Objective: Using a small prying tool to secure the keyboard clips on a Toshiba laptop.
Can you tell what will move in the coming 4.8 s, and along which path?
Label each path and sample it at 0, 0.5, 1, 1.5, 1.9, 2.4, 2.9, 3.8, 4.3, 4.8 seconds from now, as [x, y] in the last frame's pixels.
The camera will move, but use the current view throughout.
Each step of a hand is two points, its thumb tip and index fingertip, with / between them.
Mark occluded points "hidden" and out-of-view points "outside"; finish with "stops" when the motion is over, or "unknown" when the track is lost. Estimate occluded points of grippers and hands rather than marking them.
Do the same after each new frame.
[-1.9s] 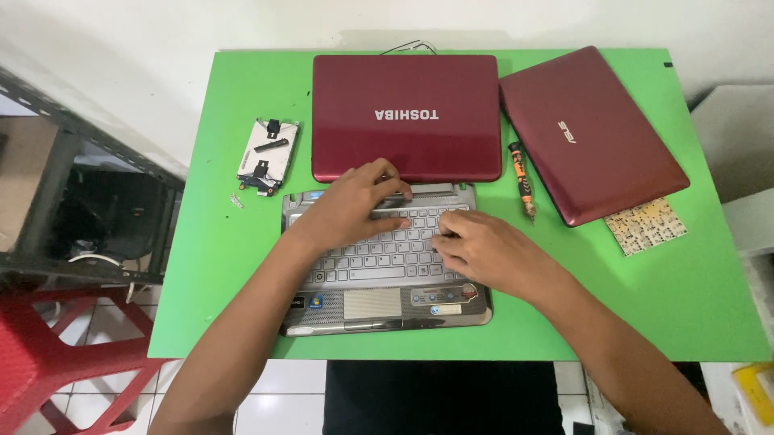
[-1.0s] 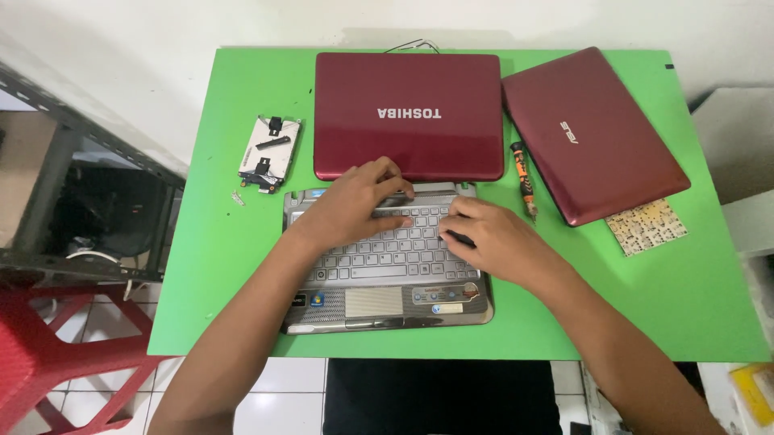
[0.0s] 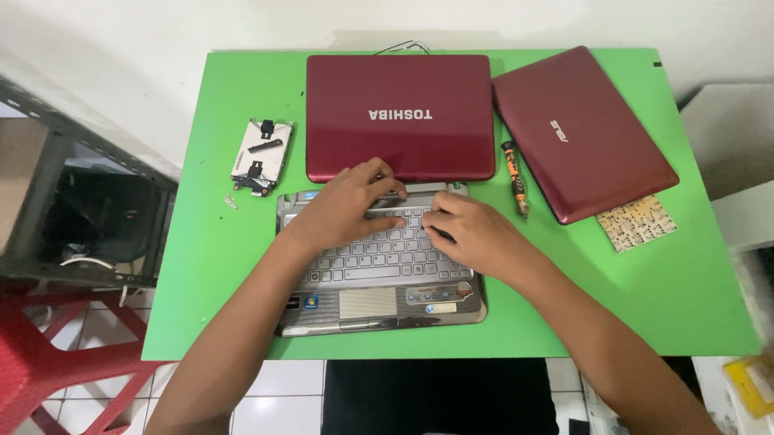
silver laptop base with keyboard: [380, 259] [379, 259] [379, 259] [379, 258] [379, 259] [380, 259] [379, 259] [396, 256] stops
small black prying tool: [444, 234] [449, 233] [453, 232] [451, 219] [461, 217] [482, 203] [472, 207] [474, 213] [480, 216] [481, 214]
right hand: [430, 231]/[434, 230] [432, 235]/[445, 239] [438, 229]/[440, 227] [441, 220]/[440, 213] [448, 220]/[447, 215] [465, 202]/[463, 199] [459, 209]/[459, 206] [461, 215]/[467, 213] [467, 221]/[472, 217] [468, 218]/[474, 213]

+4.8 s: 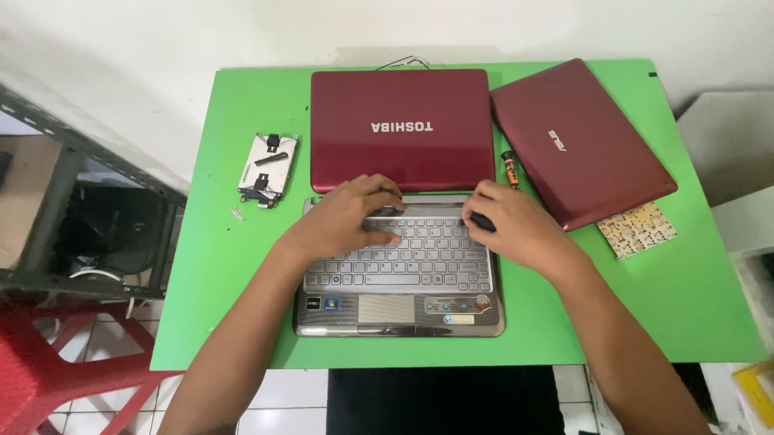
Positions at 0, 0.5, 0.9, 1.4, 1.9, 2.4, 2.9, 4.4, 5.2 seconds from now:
small black prying tool: [481, 221] [489, 211] [480, 216] [477, 228] [481, 221] [482, 223] [478, 230] [464, 230] [464, 228]
right hand: [469, 225]/[475, 221] [475, 215]/[470, 204] [471, 219]/[467, 212] [466, 231]/[468, 225] [469, 224]/[473, 218] [469, 225]/[474, 221] [470, 231]/[475, 228] [455, 232]/[458, 229] [453, 229]/[456, 227]

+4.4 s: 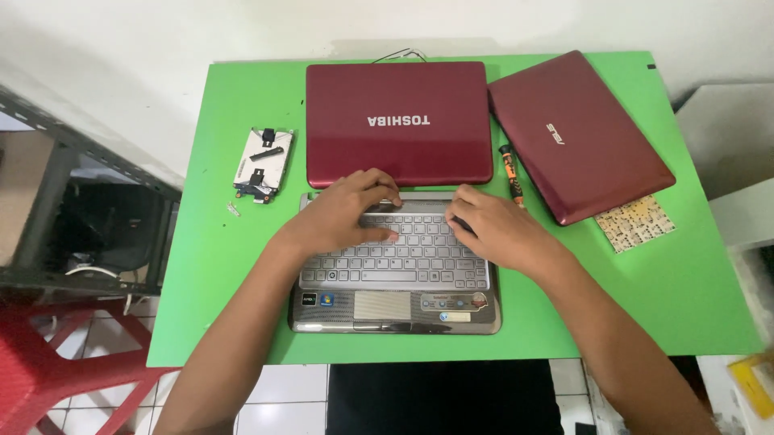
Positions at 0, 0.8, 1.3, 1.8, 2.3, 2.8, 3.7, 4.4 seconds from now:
small black prying tool: [463, 225] [462, 222] [456, 219] [458, 223] [444, 218] [449, 225] [438, 227] [449, 223]
right hand: [453, 226]/[457, 224] [451, 224]/[455, 221] [446, 222]/[450, 217] [448, 225]/[454, 223] [434, 219]/[438, 214] [440, 226]/[445, 223] [428, 227]/[433, 223] [438, 229]/[446, 223]

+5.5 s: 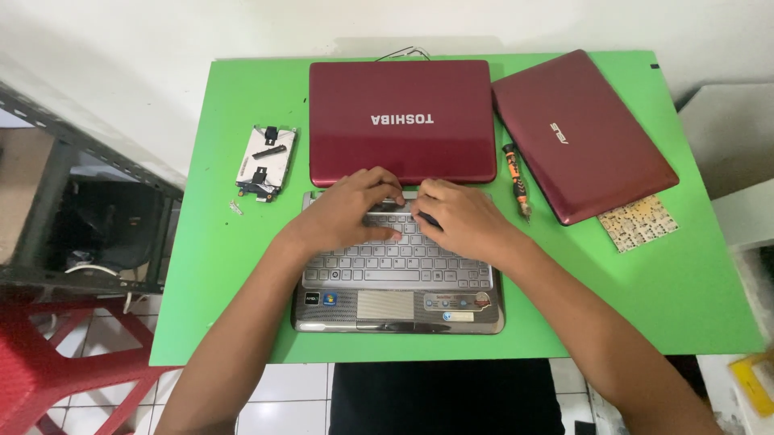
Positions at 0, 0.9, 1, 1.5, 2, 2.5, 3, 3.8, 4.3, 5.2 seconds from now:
small black prying tool: [428, 220] [415, 219] [417, 220] [415, 217] [412, 215] [409, 212] [413, 215] [391, 208] hidden hidden
left hand: [396, 237]/[401, 202] [396, 237]/[400, 202] [396, 237]/[401, 202] [396, 238]/[401, 203] [393, 237]/[399, 199] [364, 218]/[367, 198] [360, 215]/[368, 191] [362, 201]/[364, 195] [362, 200]/[362, 195] [362, 202]/[367, 189]
right hand: [420, 220]/[424, 215] [408, 215]/[412, 213] [410, 218]/[413, 213] [409, 225]/[412, 225] [395, 221]/[401, 217] [396, 210]/[399, 208] [402, 215]/[405, 214] [396, 215]/[391, 219] [374, 219]/[381, 220] [376, 212]/[378, 209]

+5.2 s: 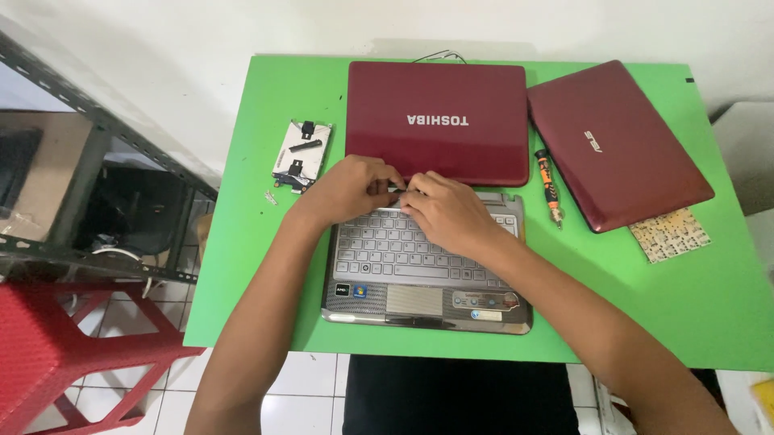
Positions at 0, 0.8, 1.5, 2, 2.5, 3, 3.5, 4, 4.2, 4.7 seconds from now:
silver laptop base with keyboard: [428, 257] [426, 256] [427, 256] [427, 256] [420, 255] [444, 258] stops
small black prying tool: hidden hidden hidden [418, 211] hidden hidden hidden hidden [369, 220] [363, 203]
left hand: [394, 198]/[399, 186] [394, 200]/[398, 188] [383, 196]/[389, 185] [379, 196]/[385, 188] [367, 193]/[373, 186] [399, 196]/[398, 188] [359, 196]/[357, 190] stops
right hand: [407, 209]/[408, 206] [393, 221]/[397, 219] [389, 207]/[390, 203] [409, 210]/[411, 209] [361, 210]/[366, 211] [428, 215]/[432, 213] [402, 210]/[401, 209] [352, 210]/[353, 210] [357, 218]/[356, 213] [359, 219]/[360, 221]

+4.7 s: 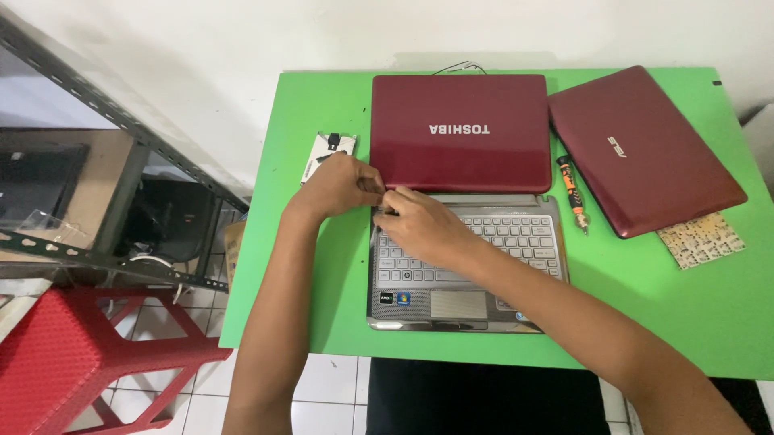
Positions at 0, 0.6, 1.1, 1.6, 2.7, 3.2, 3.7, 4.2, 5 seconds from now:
small black prying tool: [389, 211] [398, 202] [396, 204] [395, 204] [396, 202] [401, 199] [405, 199] [413, 200] [420, 199]
right hand: [386, 227]/[387, 229] [400, 216]/[403, 219] [394, 215]/[396, 218] [403, 208]/[394, 218] [394, 214]/[397, 218] [401, 206]/[394, 216] [403, 207]/[402, 217] [411, 213]/[414, 222] [418, 217]/[421, 222]

